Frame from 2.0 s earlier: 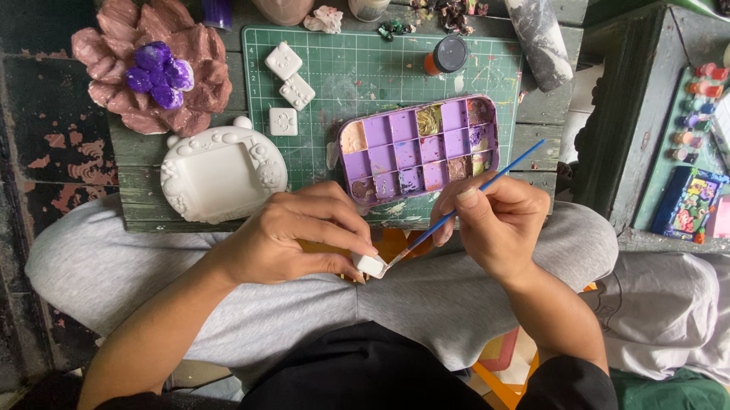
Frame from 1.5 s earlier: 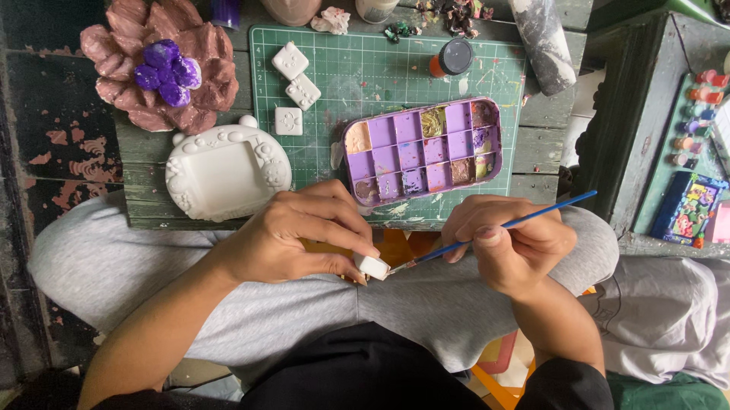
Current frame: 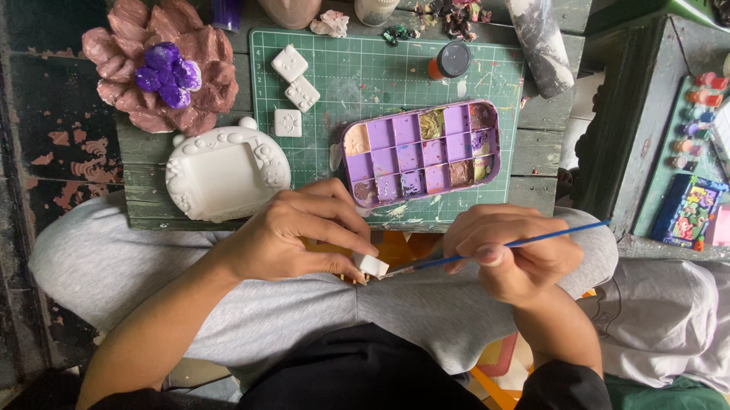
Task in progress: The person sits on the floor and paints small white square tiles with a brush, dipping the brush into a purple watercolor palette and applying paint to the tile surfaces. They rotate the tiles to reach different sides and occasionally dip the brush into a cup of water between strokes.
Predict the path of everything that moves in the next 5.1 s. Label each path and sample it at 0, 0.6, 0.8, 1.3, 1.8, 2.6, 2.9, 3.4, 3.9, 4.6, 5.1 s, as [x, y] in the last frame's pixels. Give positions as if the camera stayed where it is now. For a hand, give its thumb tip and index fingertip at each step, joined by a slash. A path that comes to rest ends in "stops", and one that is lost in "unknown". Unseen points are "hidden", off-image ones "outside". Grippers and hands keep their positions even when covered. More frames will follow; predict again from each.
thin blue paintbrush: [496, 248] [500, 163] [431, 172] [413, 160] [414, 157] [485, 235] [491, 231] [494, 244] [493, 254] [490, 241] [486, 262]
left hand: [354, 282]/[371, 254] [358, 277]/[373, 251] [359, 279]/[376, 252] [361, 278]/[374, 252] [360, 273]/[374, 249] [351, 269]/[368, 242] [349, 269]/[367, 243] [354, 265]/[369, 242] [353, 265]/[366, 243] [355, 270]/[348, 240] [356, 272]/[317, 242]
right hand: [484, 243]/[473, 244] [493, 148]/[483, 153] [425, 163]/[424, 159] [404, 153]/[406, 151] [404, 149]/[407, 148] [489, 233]/[464, 237] [495, 225]/[470, 229] [491, 242]/[473, 236] [490, 245]/[471, 241] [485, 235]/[470, 235] [482, 246]/[465, 248]

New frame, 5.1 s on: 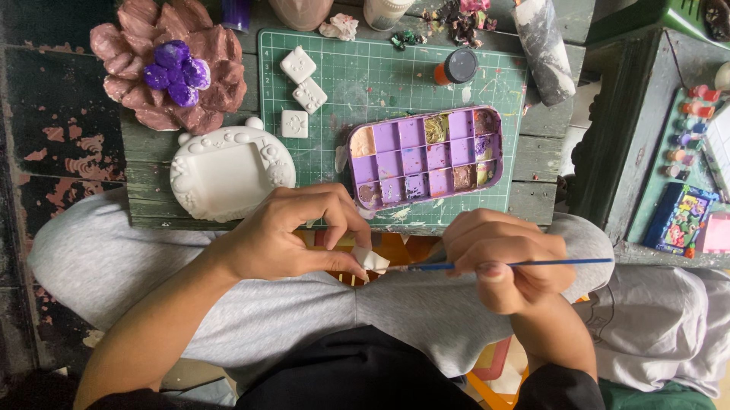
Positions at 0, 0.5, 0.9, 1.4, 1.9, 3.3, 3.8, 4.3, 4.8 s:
thin blue paintbrush: [492, 265] [495, 263] [493, 245] [488, 249] [421, 175] [507, 224] [479, 253] [493, 253] [481, 250]
right hand: [489, 250]/[470, 251] [493, 253]/[474, 246] [488, 243]/[473, 242] [483, 244]/[471, 240] [411, 168]/[410, 163] [519, 217]/[494, 220] [471, 246]/[457, 248] [481, 244]/[467, 244] [469, 252]/[459, 248]

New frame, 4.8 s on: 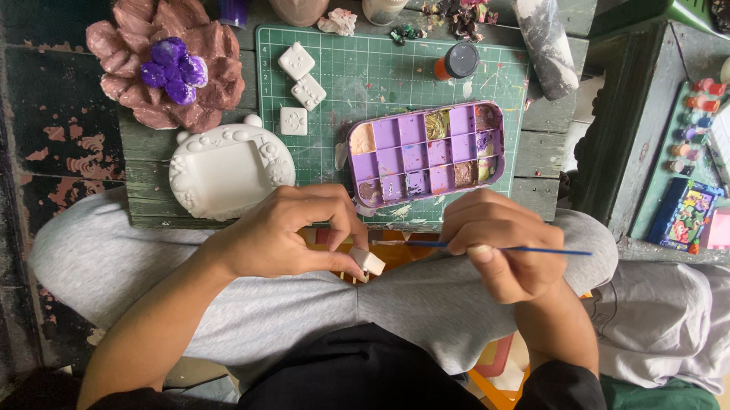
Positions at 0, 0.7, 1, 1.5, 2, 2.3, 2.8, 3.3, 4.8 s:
thin blue paintbrush: [482, 247] [480, 276] [481, 266] [500, 241] [486, 229] [485, 232] [483, 237] [478, 267] [497, 282]
right hand: [471, 249]/[461, 246] [461, 270]/[454, 262] [464, 271]/[459, 262] [499, 242]/[480, 237] [482, 226]/[466, 225] [475, 228]/[462, 229] [480, 236]/[469, 239] [474, 263]/[462, 256] [472, 283]/[462, 272]

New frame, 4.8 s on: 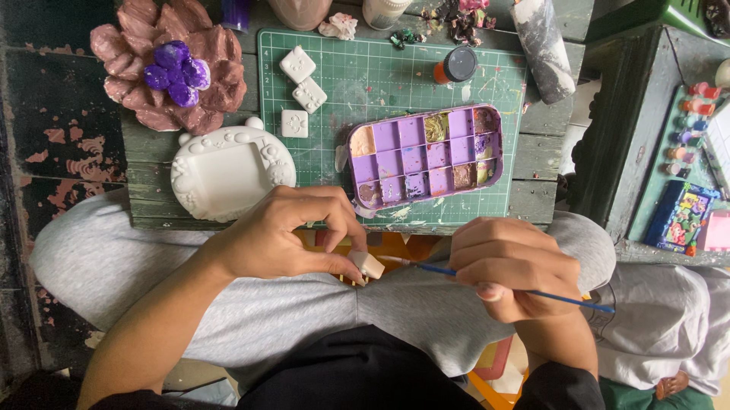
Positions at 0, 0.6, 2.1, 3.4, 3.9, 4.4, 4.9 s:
small white square tile: [367, 265] [372, 263] [374, 277] [374, 281] [373, 280] [377, 264] [359, 251]
thin blue paintbrush: [496, 282] [532, 263] [515, 288] [517, 293] [534, 286] [555, 261] [485, 229]
left hand: [355, 278]/[318, 248] [360, 280]/[336, 262] [360, 291]/[348, 273] [360, 292]/[351, 274] [358, 295]/[346, 273] [353, 270]/[333, 239] [339, 247]/[329, 215]
right hand: [471, 284]/[461, 273] [529, 257]/[505, 252] [509, 294]/[482, 278] [505, 306]/[479, 282] [524, 292]/[498, 276] [561, 274]/[520, 245] [494, 243]/[477, 221]

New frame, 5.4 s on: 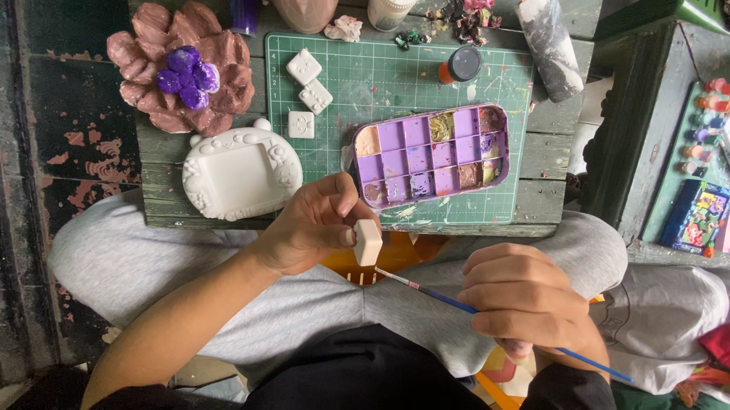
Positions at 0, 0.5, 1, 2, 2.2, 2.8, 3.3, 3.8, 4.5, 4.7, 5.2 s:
small white square tile: [367, 243] [373, 245] [397, 253] [398, 254] [399, 254] [396, 258] [395, 258] [396, 256] [387, 260] [388, 274] [388, 272]
thin blue paintbrush: [502, 323] [530, 290] [446, 177] outside outside outside outside outside [645, 124] [451, 169] [432, 166]
left hand: [350, 238]/[336, 212] [358, 242]/[342, 215] [383, 259]/[378, 240] [388, 247]/[388, 218] [390, 251]/[389, 217] [387, 256]/[386, 219] [385, 257]/[386, 220] [385, 255]/[387, 217] [382, 267]/[375, 231] [383, 284]/[378, 247] [385, 282]/[379, 246]
right hand: [521, 359]/[481, 315] [547, 308]/[510, 272] [446, 174]/[443, 170] outside outside outside outside outside [635, 107]/[582, 108] [443, 158]/[438, 158] [418, 157]/[417, 155]

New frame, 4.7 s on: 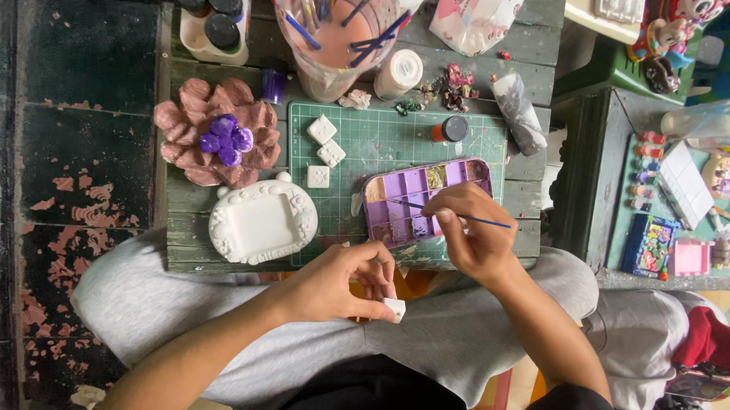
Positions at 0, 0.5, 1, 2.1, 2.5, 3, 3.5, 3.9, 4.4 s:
small white square tile: [395, 309] [395, 307] [395, 307] [382, 259] [377, 253] [387, 260] [385, 257] [379, 253] [379, 261]
thin blue paintbrush: [448, 213] [431, 210] [425, 208] [435, 205] [524, 262] [523, 221] [497, 220] stops
left hand: [390, 319]/[384, 283] [392, 317]/[384, 283] [393, 316]/[386, 283] [377, 280]/[370, 255] [378, 275]/[355, 262] [372, 268]/[365, 241] [370, 258]/[369, 239] [368, 266]/[378, 237] [383, 272]/[363, 206]
right hand: [441, 203]/[437, 204] [418, 202]/[418, 201] [415, 203]/[417, 200] [426, 198]/[420, 193] [542, 261]/[517, 247] [553, 214]/[516, 228] [529, 207]/[500, 222] [529, 205]/[499, 219] [534, 204]/[500, 221]

